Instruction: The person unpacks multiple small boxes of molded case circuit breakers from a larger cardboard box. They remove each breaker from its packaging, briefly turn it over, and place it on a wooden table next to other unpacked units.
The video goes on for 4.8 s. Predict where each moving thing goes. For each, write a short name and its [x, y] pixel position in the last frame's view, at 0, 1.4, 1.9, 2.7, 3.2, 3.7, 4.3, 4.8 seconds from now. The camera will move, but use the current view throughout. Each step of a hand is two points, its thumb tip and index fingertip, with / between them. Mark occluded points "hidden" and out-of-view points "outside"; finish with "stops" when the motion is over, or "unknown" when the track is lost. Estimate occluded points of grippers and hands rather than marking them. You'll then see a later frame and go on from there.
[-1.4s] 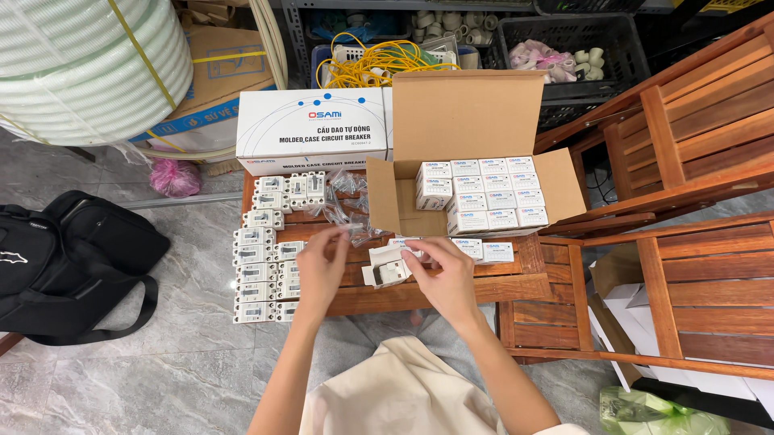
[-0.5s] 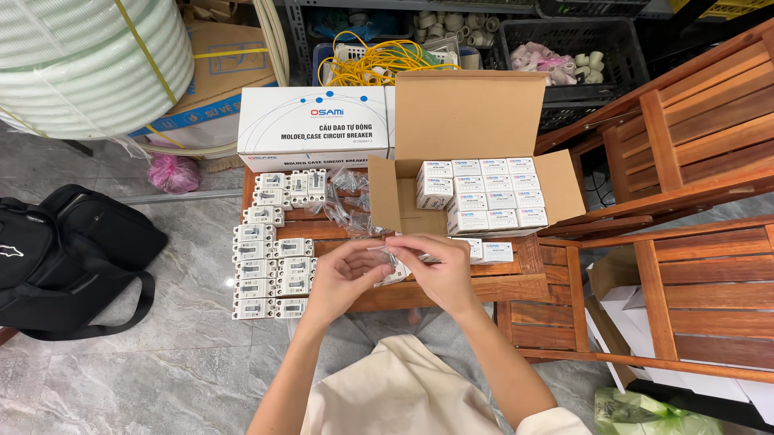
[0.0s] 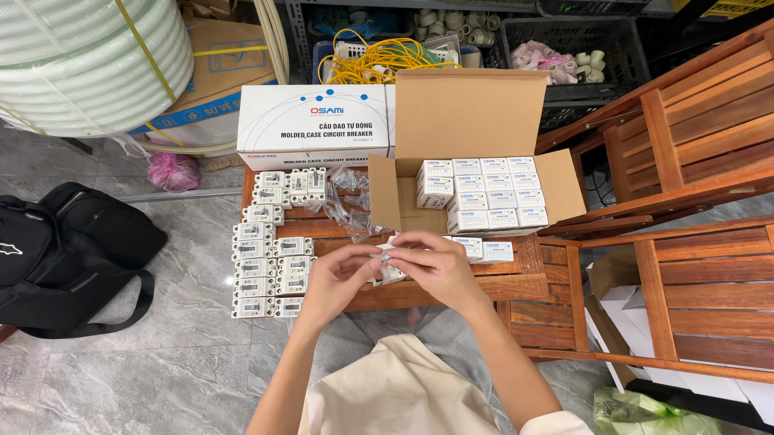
small white breaker box: [389, 272] [390, 266] [387, 270] [387, 273] [386, 273] [387, 273] [387, 273] [407, 262]
left hand: [381, 264]/[383, 251] [386, 291]/[380, 264] [379, 288]/[386, 271] [379, 287]/[372, 278] [378, 286]/[372, 279] [378, 284]/[379, 274] [380, 288]/[387, 281] [393, 277]/[406, 271]
right hand: [393, 259]/[386, 254] [421, 261]/[417, 254] [403, 263]/[407, 249] [399, 282]/[394, 276] [399, 279]/[394, 275] [402, 283]/[395, 280] [405, 285]/[395, 284] [425, 276]/[414, 274]

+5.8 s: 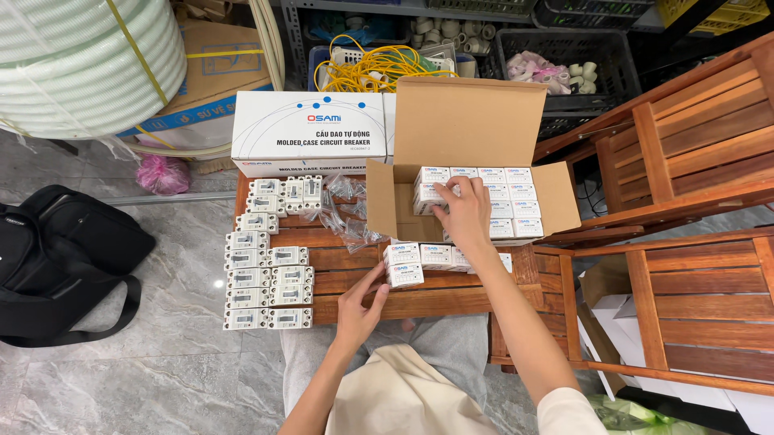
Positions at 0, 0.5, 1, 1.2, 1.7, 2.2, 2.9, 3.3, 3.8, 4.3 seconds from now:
small white breaker box: [429, 197] [412, 205] [411, 230] [412, 248] [406, 261] [403, 269] [365, 262] [360, 272] [357, 266] [354, 258]
left hand: [384, 286]/[382, 264] [383, 274]/[384, 261] [392, 242]/[399, 219] [391, 253]/[406, 235] [386, 267]/[398, 238] [367, 254]/[394, 229] [376, 278]/[361, 232] [371, 293]/[359, 243] [335, 266]/[335, 238] [328, 266]/[332, 245]
right hand: [438, 206]/[438, 188] [417, 220]/[422, 194] [411, 244]/[405, 213] [412, 249]/[401, 226] [409, 257]/[398, 234] [410, 271]/[399, 245] [382, 276]/[379, 254] [376, 273]/[376, 258] [385, 265]/[378, 254] [382, 263]/[375, 255]

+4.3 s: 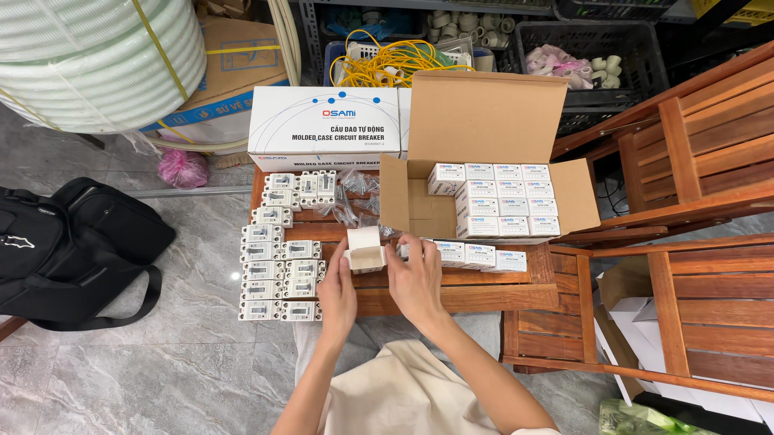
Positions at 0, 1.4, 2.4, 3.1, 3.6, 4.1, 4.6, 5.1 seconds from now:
white circuit breaker: [327, 185] [327, 185] [328, 184] [375, 226] [373, 232] [376, 236] [379, 255] [380, 257]
row of white circuit breakers: [301, 280] [314, 251] [297, 255] stops
left hand: [341, 260]/[345, 239] [344, 287]/[312, 249] [323, 182]/[322, 175] [379, 240]/[358, 203] [383, 238]/[366, 217] [381, 277]/[348, 222] [369, 274]/[354, 235] [370, 275]/[356, 234]
right hand: [394, 258]/[387, 250] [389, 276]/[399, 243] [392, 259]/[399, 236] [399, 221]/[389, 208] [391, 230]/[389, 214] [394, 229]/[393, 220] [386, 257]/[396, 245] [373, 257]/[392, 250]

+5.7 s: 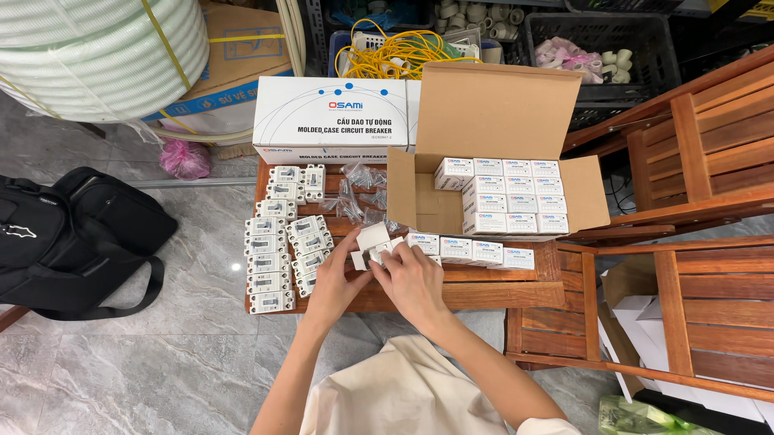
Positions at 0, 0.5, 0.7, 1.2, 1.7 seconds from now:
small clear bag of screws: [333, 205] [333, 205] [331, 204] [357, 229] [381, 240]
left hand: [375, 272]/[357, 228] [324, 208]/[312, 192] [321, 208]/[319, 202] [351, 225]/[353, 220] [376, 247]/[376, 236]
right hand: [375, 262]/[384, 258] [384, 253]/[387, 245] [391, 246]/[390, 240] [388, 236]/[388, 221] [387, 249]/[386, 218]

